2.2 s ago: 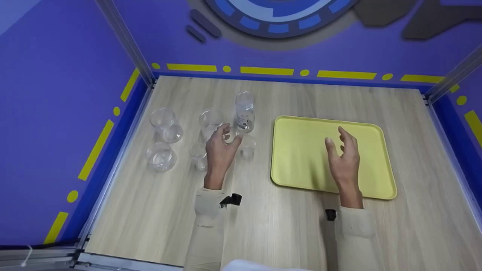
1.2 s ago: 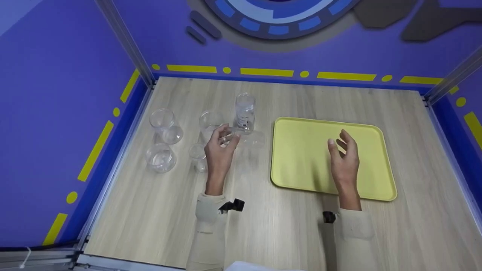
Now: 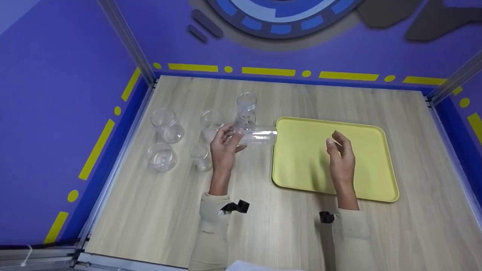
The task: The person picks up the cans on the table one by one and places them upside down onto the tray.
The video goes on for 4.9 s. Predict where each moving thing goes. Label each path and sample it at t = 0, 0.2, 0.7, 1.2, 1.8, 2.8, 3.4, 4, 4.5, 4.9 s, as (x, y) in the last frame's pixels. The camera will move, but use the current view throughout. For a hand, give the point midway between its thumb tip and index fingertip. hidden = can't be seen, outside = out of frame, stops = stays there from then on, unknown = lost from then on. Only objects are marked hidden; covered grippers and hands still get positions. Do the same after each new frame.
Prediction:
clear plastic can: (254, 135) (256, 135) (262, 136) (268, 136) (272, 139) (281, 142) (283, 143) (286, 145) stops
left hand: (240, 130) (242, 130) (247, 131) (253, 131) (257, 133) (264, 136) (267, 136) (270, 137) stops
right hand: (334, 139) (333, 138) (330, 137) (327, 136) (324, 138) (317, 139) (312, 140) (309, 141) stops

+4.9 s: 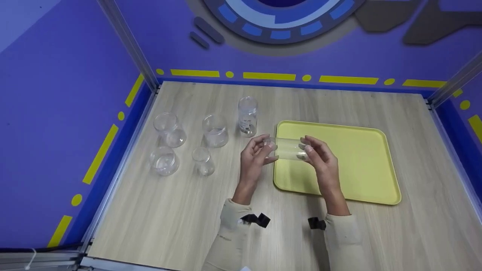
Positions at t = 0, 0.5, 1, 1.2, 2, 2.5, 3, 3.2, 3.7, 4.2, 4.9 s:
clear plastic can: (288, 149) (288, 150) (290, 151) (290, 151) (302, 151) (311, 152) (317, 152) (320, 152) (323, 153) (326, 153) (338, 153)
left hand: (273, 142) (273, 144) (275, 145) (273, 145) (261, 144) (248, 143) (239, 142) (235, 142) (229, 141) (225, 141) (218, 138)
right hand: (309, 145) (308, 147) (311, 147) (313, 147) (325, 147) (334, 150) (341, 149) (342, 150) (344, 149) (346, 149) (358, 148)

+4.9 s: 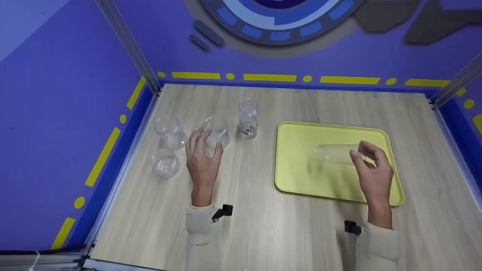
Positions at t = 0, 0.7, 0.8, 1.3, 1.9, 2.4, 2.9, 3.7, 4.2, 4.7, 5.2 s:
clear plastic can: (339, 154) (352, 156) (353, 157) (360, 159) (372, 163) (380, 167) (384, 171) (386, 174) stops
left hand: (219, 140) (211, 143) (211, 143) (211, 145) (212, 148) (214, 150) stops
right hand: (360, 149) (368, 151) (369, 152) (374, 154) (382, 156) (390, 159) (394, 161) (394, 164) (394, 165) (394, 164) (397, 161)

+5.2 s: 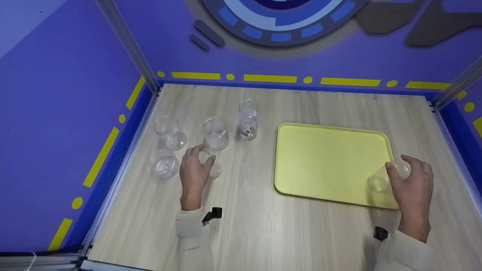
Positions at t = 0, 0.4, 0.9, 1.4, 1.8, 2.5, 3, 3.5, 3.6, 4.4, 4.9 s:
clear plastic can: (208, 164) (209, 163) (212, 160) (215, 156) (219, 153) (224, 153) (227, 153) (234, 153) (236, 153) (245, 154) (250, 155)
left hand: (213, 154) (208, 152) (203, 151) (203, 150) (206, 149) (209, 148) (212, 148) (219, 148) (221, 148) (230, 147) (234, 149)
right hand: (398, 164) (401, 162) (406, 162) (404, 160) (402, 159) (392, 157) (378, 155) (365, 154) (361, 154) (340, 155) (329, 154)

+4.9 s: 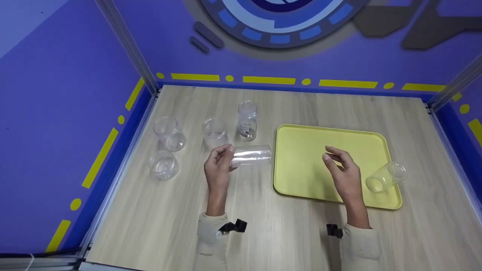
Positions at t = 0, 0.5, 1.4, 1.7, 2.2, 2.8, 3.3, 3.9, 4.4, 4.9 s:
clear plastic can: (249, 156) (255, 157) (267, 158) (270, 159) (274, 160) (279, 159) (281, 159) (283, 158) (289, 155) (303, 149)
left hand: (234, 149) (240, 150) (250, 150) (254, 150) (259, 151) (262, 151) (265, 150) (266, 150) (263, 148) (258, 145)
right hand: (328, 155) (322, 156) (311, 157) (306, 157) (299, 158) (298, 159) (300, 158) (302, 158) (311, 153) (325, 149)

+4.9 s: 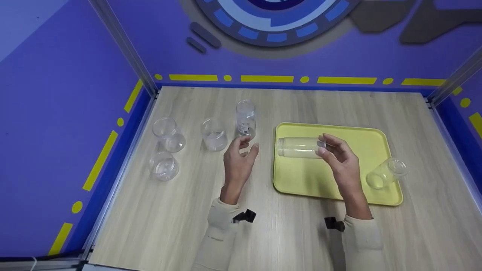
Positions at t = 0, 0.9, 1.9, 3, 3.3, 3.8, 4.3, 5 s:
clear plastic can: (302, 148) (319, 141) (332, 139) (341, 138) (343, 138) (348, 138) (351, 140) (353, 139)
left hand: (257, 144) (251, 135) (251, 131) (249, 123) (249, 121) (250, 115) (251, 112) (251, 110)
right hand: (324, 146) (340, 138) (351, 136) (355, 133) (355, 133) (357, 132) stops

